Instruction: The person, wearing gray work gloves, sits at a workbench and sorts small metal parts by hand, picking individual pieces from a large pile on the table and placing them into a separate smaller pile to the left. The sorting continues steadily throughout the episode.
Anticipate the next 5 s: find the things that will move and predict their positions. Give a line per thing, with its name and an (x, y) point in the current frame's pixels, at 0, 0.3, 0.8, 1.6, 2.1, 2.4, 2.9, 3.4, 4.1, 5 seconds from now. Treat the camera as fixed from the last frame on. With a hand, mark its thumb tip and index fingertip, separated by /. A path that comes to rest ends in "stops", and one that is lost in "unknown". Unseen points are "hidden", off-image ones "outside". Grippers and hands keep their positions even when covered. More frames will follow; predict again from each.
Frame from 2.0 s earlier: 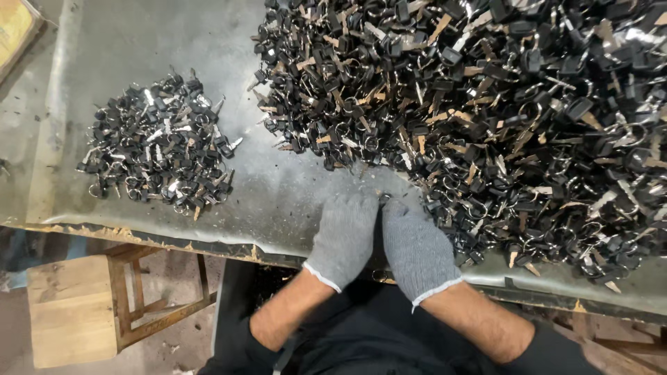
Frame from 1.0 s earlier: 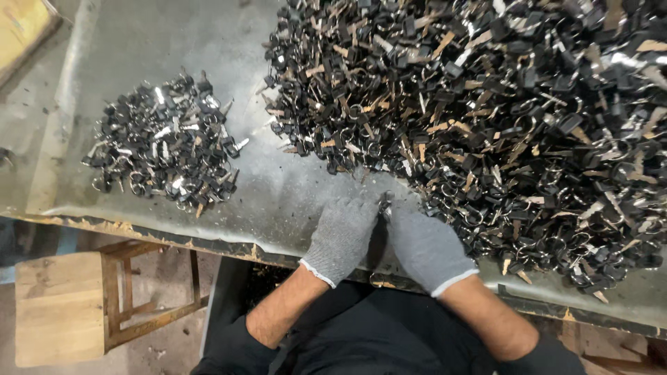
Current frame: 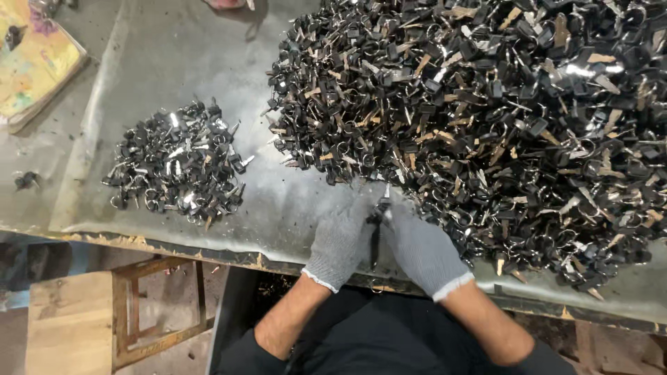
black-headed keys on a ring: (381, 206) (383, 205) (375, 217) (380, 227) (379, 219) (270, 196) (237, 173) stops
left hand: (368, 228)/(371, 197) (361, 228)/(375, 213) (367, 234)/(361, 234) (370, 235)/(360, 239) (369, 236)/(361, 241) (347, 207)/(341, 200) (367, 231)/(357, 211) (364, 225)/(365, 224) (367, 231)/(366, 219) (362, 231)/(376, 214)
right hand: (390, 234)/(396, 202) (376, 235)/(382, 217) (400, 245)/(401, 230) (399, 259)/(400, 241) (393, 240)/(395, 204) (389, 242)/(395, 216) (403, 235)/(406, 225) (394, 237)/(397, 230) (390, 239)/(395, 224) (388, 237)/(390, 227)

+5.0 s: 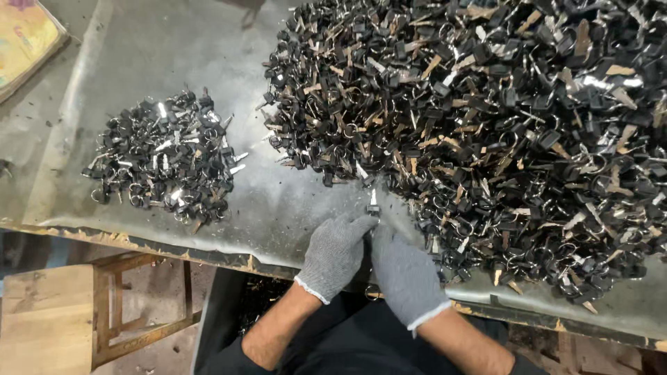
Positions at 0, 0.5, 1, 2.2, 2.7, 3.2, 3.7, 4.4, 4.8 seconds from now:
black-headed keys on a ring: (373, 209) (376, 230) (373, 225) (373, 218) (378, 219) (381, 215) (376, 216) (377, 229) (317, 219)
left hand: (357, 237)/(373, 221) (362, 240)/(356, 235) (367, 235)/(357, 239) (366, 237)/(368, 220) (365, 241)/(364, 230) (366, 238)/(368, 214) (358, 239)/(364, 221) (368, 240)/(357, 244) (359, 184)/(365, 174)
right hand: (383, 244)/(385, 233) (391, 259)/(400, 248) (383, 247)/(390, 234) (384, 256)/(394, 211) (383, 244)/(392, 213) (383, 248)/(393, 237) (381, 242)/(397, 211) (389, 247)/(398, 238) (379, 258)/(390, 236)

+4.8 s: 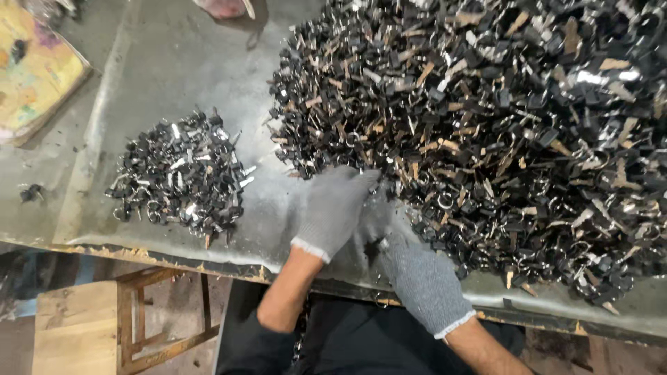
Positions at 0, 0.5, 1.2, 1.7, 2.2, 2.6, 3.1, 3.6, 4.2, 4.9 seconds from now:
black-headed keys on a ring: (323, 228) (238, 218) stops
black-headed keys on a ring: (372, 180) (397, 250) (382, 221) (395, 237) (397, 221) (392, 223) (389, 221) (388, 223) stops
small metal hand tool: hidden hidden (391, 232) (404, 253) (401, 244) (398, 238) (396, 236) (395, 234) (396, 236) (397, 239)
left hand: (362, 191)/(367, 181) (399, 252)/(399, 246) (374, 242)/(379, 234) (400, 226)/(406, 212) (384, 228)/(389, 210) (378, 240)/(379, 226) (375, 233)/(378, 232) (375, 238)/(376, 228) (376, 238)/(370, 221) (378, 237)/(374, 221)
right hand: (386, 264)/(396, 241) (389, 293)/(381, 275) (387, 242)/(394, 220) (403, 267)/(410, 228) (397, 250)/(409, 241) (390, 254)/(401, 238) (408, 244)/(409, 234) (400, 251)/(404, 216) (399, 250)/(401, 215) (398, 252)/(405, 227)

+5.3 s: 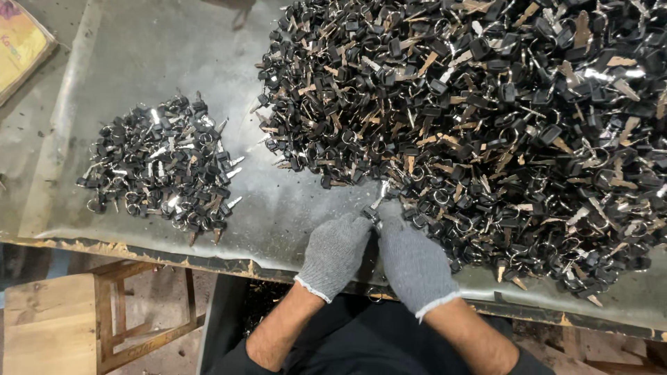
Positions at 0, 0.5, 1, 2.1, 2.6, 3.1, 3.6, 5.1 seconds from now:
black-headed keys on a ring: (373, 214) (371, 215) (375, 214) (369, 227) (375, 216) (374, 214) (374, 213) (373, 224)
small metal hand tool: (382, 233) (379, 232) (376, 230) (375, 252) (388, 233) (379, 226) (384, 223) hidden
left hand: (365, 234)/(365, 230) (364, 234)/(366, 216) (360, 238)/(363, 211) (365, 222)/(385, 209) (364, 233)/(366, 212) (364, 232)/(365, 222) (364, 230)/(366, 219) (361, 239)/(351, 245)
right hand: (390, 232)/(394, 215) (392, 248)/(393, 210) (380, 240)/(391, 230) (381, 269)/(388, 217) (384, 246)/(397, 231) (385, 233)/(392, 204) (380, 238)/(385, 211) (380, 243)/(386, 225)

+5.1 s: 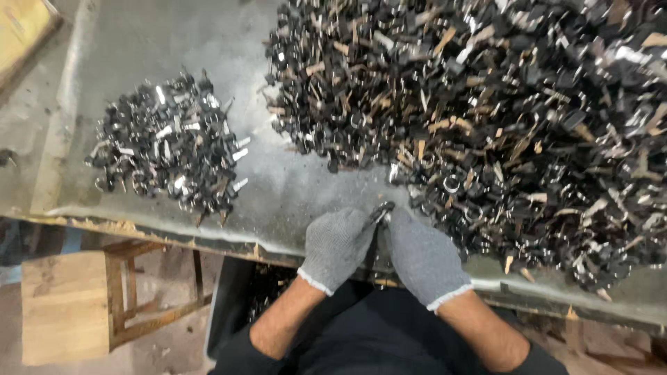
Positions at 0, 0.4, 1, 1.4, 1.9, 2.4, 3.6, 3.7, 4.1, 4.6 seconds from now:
black-headed keys on a ring: (382, 210) (244, 192) stops
black-headed keys on a ring: hidden (423, 191) (390, 201) (389, 198) (386, 199) (389, 195) (385, 192) (385, 197) (390, 199) (385, 212)
small metal hand tool: hidden hidden (396, 231) (399, 223) (402, 214) (391, 213) (384, 211) (383, 211) (388, 216) (394, 223)
left hand: (370, 226)/(359, 231) (411, 210)/(428, 189) (379, 219)/(384, 194) (369, 217)/(368, 209) (381, 214)/(379, 199) (377, 214)/(382, 196) (370, 211)/(384, 195) (366, 209)/(380, 192) (370, 219)/(381, 204) (374, 222)/(370, 214)
right hand: (388, 230)/(396, 212) (390, 261)/(398, 255) (397, 243)/(406, 207) (400, 228)/(406, 218) (399, 224)/(412, 213) (402, 220)/(408, 202) (385, 233)/(386, 225) (389, 230)/(396, 219) (396, 234)/(398, 221) (395, 240)/(400, 225)

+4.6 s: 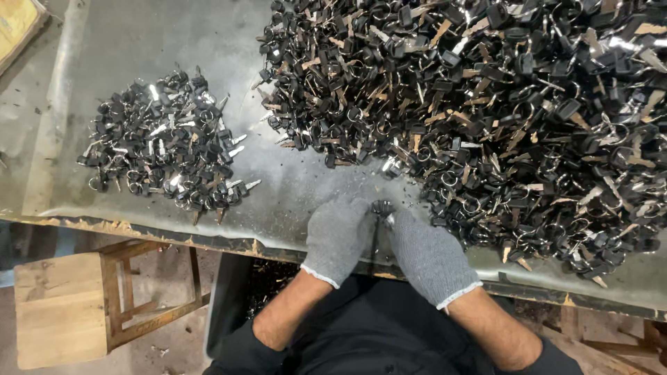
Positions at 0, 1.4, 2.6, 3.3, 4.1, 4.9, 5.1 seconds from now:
small metal hand tool: (390, 220) (399, 225) (385, 214) (414, 230) (411, 217) (399, 220) (393, 224)
left hand: (370, 219)/(366, 211) (375, 217)/(365, 191) (365, 210)/(368, 197) (386, 224)/(391, 211) (364, 228)/(365, 198) (379, 209)/(387, 185) (371, 214)/(364, 190)
right hand: (391, 237)/(396, 222) (398, 236)/(402, 209) (399, 234)/(404, 217) (400, 231)/(414, 212) (393, 225)/(403, 205) (393, 235)/(408, 220) (390, 237)/(407, 220)

